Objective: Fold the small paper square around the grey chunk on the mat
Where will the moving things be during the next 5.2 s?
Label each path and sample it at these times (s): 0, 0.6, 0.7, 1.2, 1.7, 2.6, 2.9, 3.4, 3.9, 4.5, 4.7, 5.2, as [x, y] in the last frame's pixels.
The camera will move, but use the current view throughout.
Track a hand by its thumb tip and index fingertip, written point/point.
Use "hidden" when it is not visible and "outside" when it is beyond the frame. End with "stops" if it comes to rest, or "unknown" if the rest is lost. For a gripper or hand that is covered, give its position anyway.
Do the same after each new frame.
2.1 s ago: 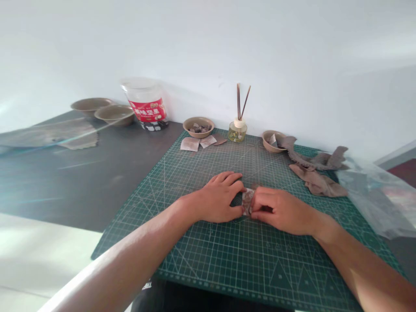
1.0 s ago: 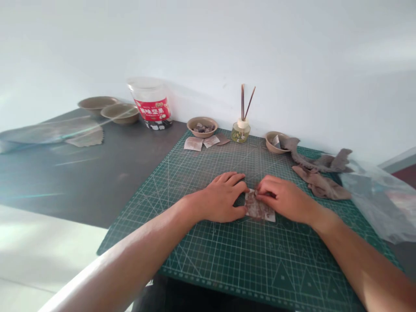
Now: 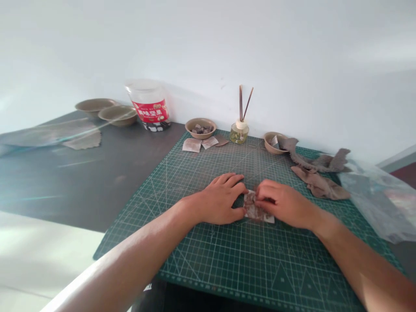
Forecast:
small grey stone chunk: [255, 199] [255, 213] [255, 196] [263, 211] [255, 193] [257, 211] [265, 213] [257, 191] [268, 206] [262, 191] [254, 208] [266, 198]
right hand: [262, 204]/[266, 208] [260, 212]/[264, 216] [261, 202]/[264, 206] [260, 212]/[265, 215] [261, 200]/[264, 205] [261, 210]/[266, 213] [263, 213]/[268, 216] [262, 199]/[266, 202] [263, 208]/[269, 211] [263, 199]/[267, 203] [261, 207]/[265, 210] [264, 203]/[270, 207]

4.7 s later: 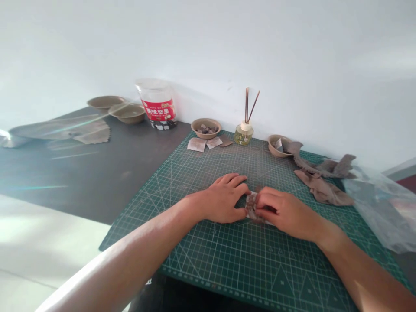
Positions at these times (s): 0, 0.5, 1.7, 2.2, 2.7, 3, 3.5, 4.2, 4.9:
small grey stone chunk: [255, 208] [267, 199] [265, 189] [264, 192] [268, 192] [268, 196] [270, 195] [267, 196] [258, 201]
left hand: [246, 213]/[249, 196] [245, 213]/[249, 196] [263, 196]/[269, 186] [269, 200]/[276, 192] [272, 195]/[268, 196] [266, 184]/[269, 194] [267, 191]/[272, 192] [268, 190]/[263, 196] [247, 204]/[253, 198]
right hand: [262, 208]/[266, 211] [265, 204]/[271, 208] [273, 186]/[271, 195] [273, 192]/[274, 197] [270, 197]/[271, 204] [277, 195]/[277, 202] [276, 194]/[277, 200] [270, 195]/[272, 202] [259, 204]/[260, 202]

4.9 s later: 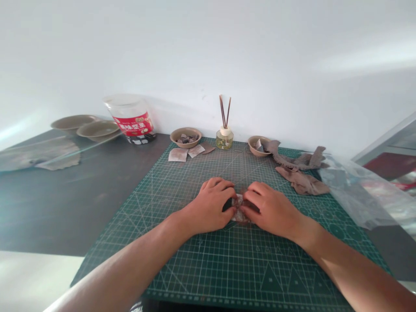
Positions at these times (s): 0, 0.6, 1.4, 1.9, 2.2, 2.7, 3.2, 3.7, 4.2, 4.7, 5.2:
small grey stone chunk: [243, 204] [245, 200] [245, 206] [242, 203] [237, 206] [244, 210] [243, 197] [251, 208] [244, 209] [250, 196] [248, 201]
left hand: [233, 208]/[238, 202] [233, 216]/[237, 201] [232, 218]/[236, 202] [231, 218]/[236, 201] [233, 219]/[235, 201] [234, 221]/[236, 202] [233, 220]/[234, 203] [234, 223]/[235, 204] [232, 218]/[235, 203] stops
right hand: [244, 206]/[246, 204] [247, 205]/[245, 207] [246, 211]/[248, 215] [246, 207]/[248, 212] [244, 210]/[247, 215] [244, 211]/[247, 216] [247, 204]/[248, 210] [251, 211]/[255, 216] [248, 211]/[249, 215] [253, 199]/[252, 202] [247, 205]/[249, 210]

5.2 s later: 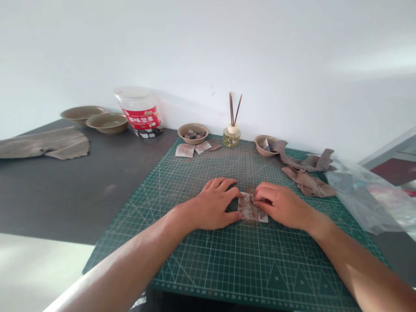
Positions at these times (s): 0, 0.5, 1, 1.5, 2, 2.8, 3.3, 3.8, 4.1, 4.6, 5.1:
small grey stone chunk: [254, 199] [245, 201] [257, 202] [246, 201] [254, 213] [250, 192] [249, 214] [252, 192] [249, 199] [253, 213] [249, 206]
right hand: [253, 204]/[255, 209] [253, 204]/[252, 209] [254, 207]/[257, 212] [254, 205]/[255, 210] [254, 211]/[257, 217] [254, 202]/[256, 207] [252, 214]/[255, 218] [255, 201]/[257, 206] [255, 206]/[256, 210] [256, 212]/[257, 217] [252, 211]/[253, 217]

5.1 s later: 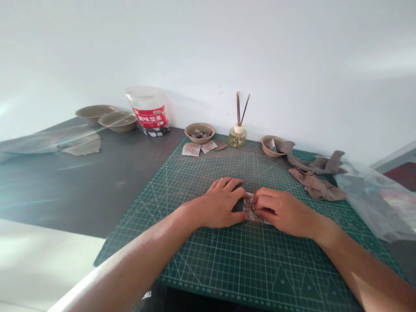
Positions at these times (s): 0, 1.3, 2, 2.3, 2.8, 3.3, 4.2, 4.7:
small grey stone chunk: [254, 206] [247, 204] [252, 204] [249, 212] [264, 198] [252, 213] [262, 207] [252, 204]
right hand: [258, 212]/[259, 217] [255, 207]/[255, 211] [260, 207]/[261, 211] [257, 212]/[259, 215] [262, 206]/[266, 209] [259, 212]/[262, 216] [260, 209]/[263, 213] [259, 208]/[260, 212]

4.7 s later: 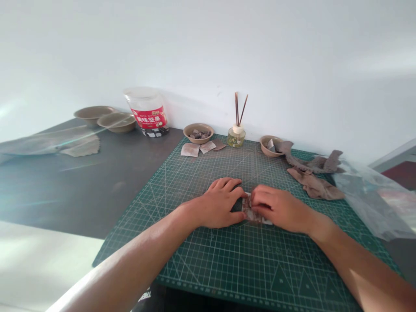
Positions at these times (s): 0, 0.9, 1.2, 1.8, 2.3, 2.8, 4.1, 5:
small grey stone chunk: [252, 204] [256, 216] [258, 212] [262, 197] [253, 207] [263, 184] [260, 193] [263, 196]
left hand: [246, 218]/[247, 199] [245, 218]/[248, 199] [245, 218]/[247, 199] [245, 217]/[247, 199] [245, 217]/[247, 200] [261, 197]/[258, 178] [264, 201]/[262, 195] [261, 185]/[265, 193]
right hand: [258, 208]/[260, 212] [259, 212]/[264, 216] [258, 211]/[261, 215] [261, 205]/[265, 209] [258, 213]/[260, 217] [267, 185]/[269, 189] [265, 194]/[269, 201] [268, 203]/[270, 205]

